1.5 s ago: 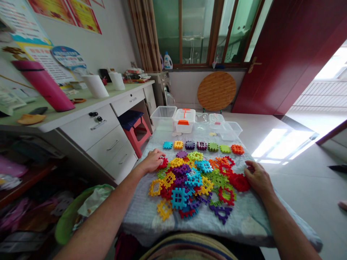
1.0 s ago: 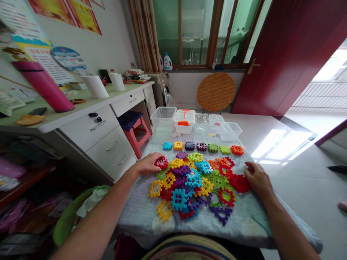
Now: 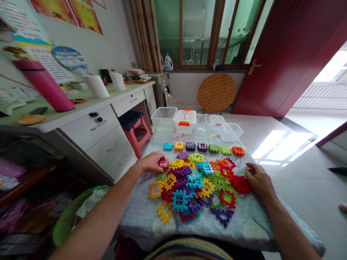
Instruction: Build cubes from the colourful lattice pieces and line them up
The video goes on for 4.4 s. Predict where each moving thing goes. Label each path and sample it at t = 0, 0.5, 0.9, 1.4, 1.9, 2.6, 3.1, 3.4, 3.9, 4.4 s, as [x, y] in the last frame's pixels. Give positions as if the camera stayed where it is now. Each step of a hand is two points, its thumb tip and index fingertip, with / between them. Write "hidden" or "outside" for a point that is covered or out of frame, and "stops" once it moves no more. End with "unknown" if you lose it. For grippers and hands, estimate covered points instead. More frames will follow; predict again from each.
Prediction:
red lattice piece with white window: [163, 164] [163, 163] [159, 155] [159, 146] stops
left hand: [162, 171]/[165, 163] [160, 172]/[165, 162] [158, 162]/[161, 154] [155, 152]/[160, 144] [154, 151]/[160, 145] [155, 150]/[161, 142] [166, 184]/[169, 171] [182, 166]/[176, 157] [179, 168]/[177, 158] [181, 165]/[178, 156]

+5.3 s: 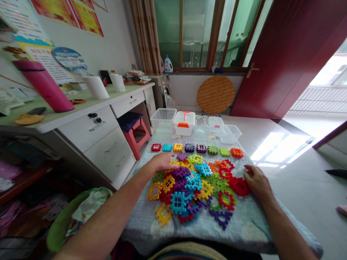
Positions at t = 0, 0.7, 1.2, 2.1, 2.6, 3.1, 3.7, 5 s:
yellow lattice piece: [174, 164] [169, 166] [169, 167] [179, 147] stops
purple lattice piece: [182, 156] [182, 156] [182, 156] [182, 156] [182, 156] [182, 156] [185, 155] [191, 163]
left hand: [178, 168]/[175, 158] [167, 174]/[174, 160] [165, 174]/[175, 161] [175, 153]/[181, 144] [177, 150]/[183, 142] [181, 155]/[186, 151] [186, 160]/[187, 156] [189, 171]/[196, 159]

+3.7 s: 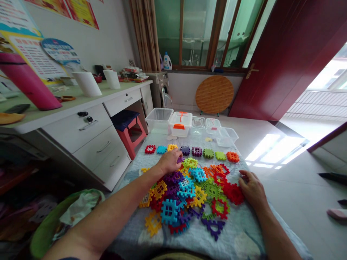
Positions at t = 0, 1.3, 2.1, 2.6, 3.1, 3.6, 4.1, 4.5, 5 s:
purple lattice piece: [179, 159] [186, 168] [186, 170] [186, 169] [187, 160] [196, 149] stops
left hand: [180, 164]/[182, 160] [183, 176]/[191, 164] [156, 158]/[156, 158] [156, 160]/[157, 159] [156, 160]/[157, 159] [157, 160]/[157, 159] [156, 160]/[157, 159] [156, 160]/[157, 159] [160, 156]/[161, 154]
right hand: [240, 178]/[238, 172] [239, 178]/[237, 172] [185, 175]/[181, 161] [188, 177]/[181, 164] [188, 167]/[182, 153] [197, 154]/[194, 144] [197, 154]/[195, 141] [209, 170]/[207, 163] [212, 169]/[210, 166]

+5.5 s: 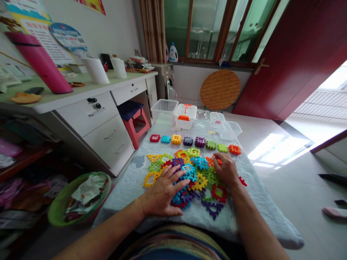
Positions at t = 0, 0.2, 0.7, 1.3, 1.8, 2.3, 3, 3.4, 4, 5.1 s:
blue four-pane lattice piece: [177, 195] [176, 192] [169, 181] [166, 174] [165, 173] [167, 169] [181, 160] [188, 155] [188, 160] [168, 135]
left hand: [181, 216]/[190, 183] [180, 203]/[188, 180] [175, 193]/[178, 168] [173, 191]/[171, 162] [167, 181]/[171, 164] [169, 176]/[172, 160] [193, 162]/[193, 153] [190, 160]/[192, 148] [189, 165]/[190, 150] [171, 141]/[172, 128]
right hand: [215, 158]/[212, 157] [215, 158]/[211, 156] [205, 168]/[201, 155] [203, 164]/[202, 156] [203, 166]/[201, 156] [201, 165]/[200, 155] [206, 160]/[205, 153] stops

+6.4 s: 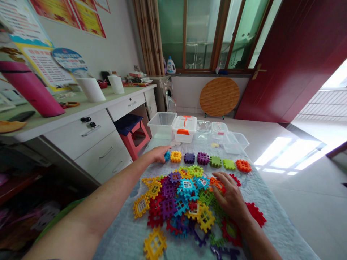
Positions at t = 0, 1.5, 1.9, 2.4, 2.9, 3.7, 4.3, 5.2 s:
blue lattice piece with white window: [187, 185] [190, 188] [190, 189] [190, 189] [186, 182] [165, 187] [151, 154] [166, 152]
left hand: [163, 162]/[172, 149] [185, 198]/[199, 178] [182, 198]/[200, 181] [182, 197]/[200, 182] [181, 193]/[199, 173] [165, 198]/[175, 173] [147, 160]/[155, 149] [162, 159]/[170, 151]

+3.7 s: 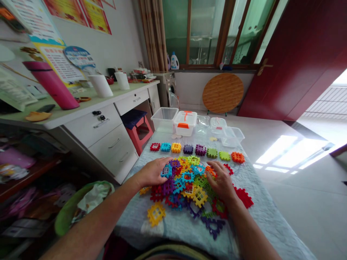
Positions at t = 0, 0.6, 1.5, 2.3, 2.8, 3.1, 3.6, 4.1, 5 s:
blue lattice piece with white window: [165, 171] [154, 144] [168, 144] stops
left hand: [165, 180]/[174, 160] [151, 150]/[157, 141] [163, 150]/[171, 143] [162, 150]/[164, 137] [151, 163]/[154, 161] [152, 165]/[155, 163] [160, 230]/[165, 188] [164, 203]/[167, 183] [150, 168]/[151, 165]
right hand: [208, 172]/[206, 165] [208, 172]/[208, 164] [208, 172]/[207, 165] [209, 172]/[207, 165] [206, 174]/[203, 168] [206, 173]/[202, 168] [207, 218]/[207, 184] [209, 215]/[205, 194] [203, 168]/[200, 163]

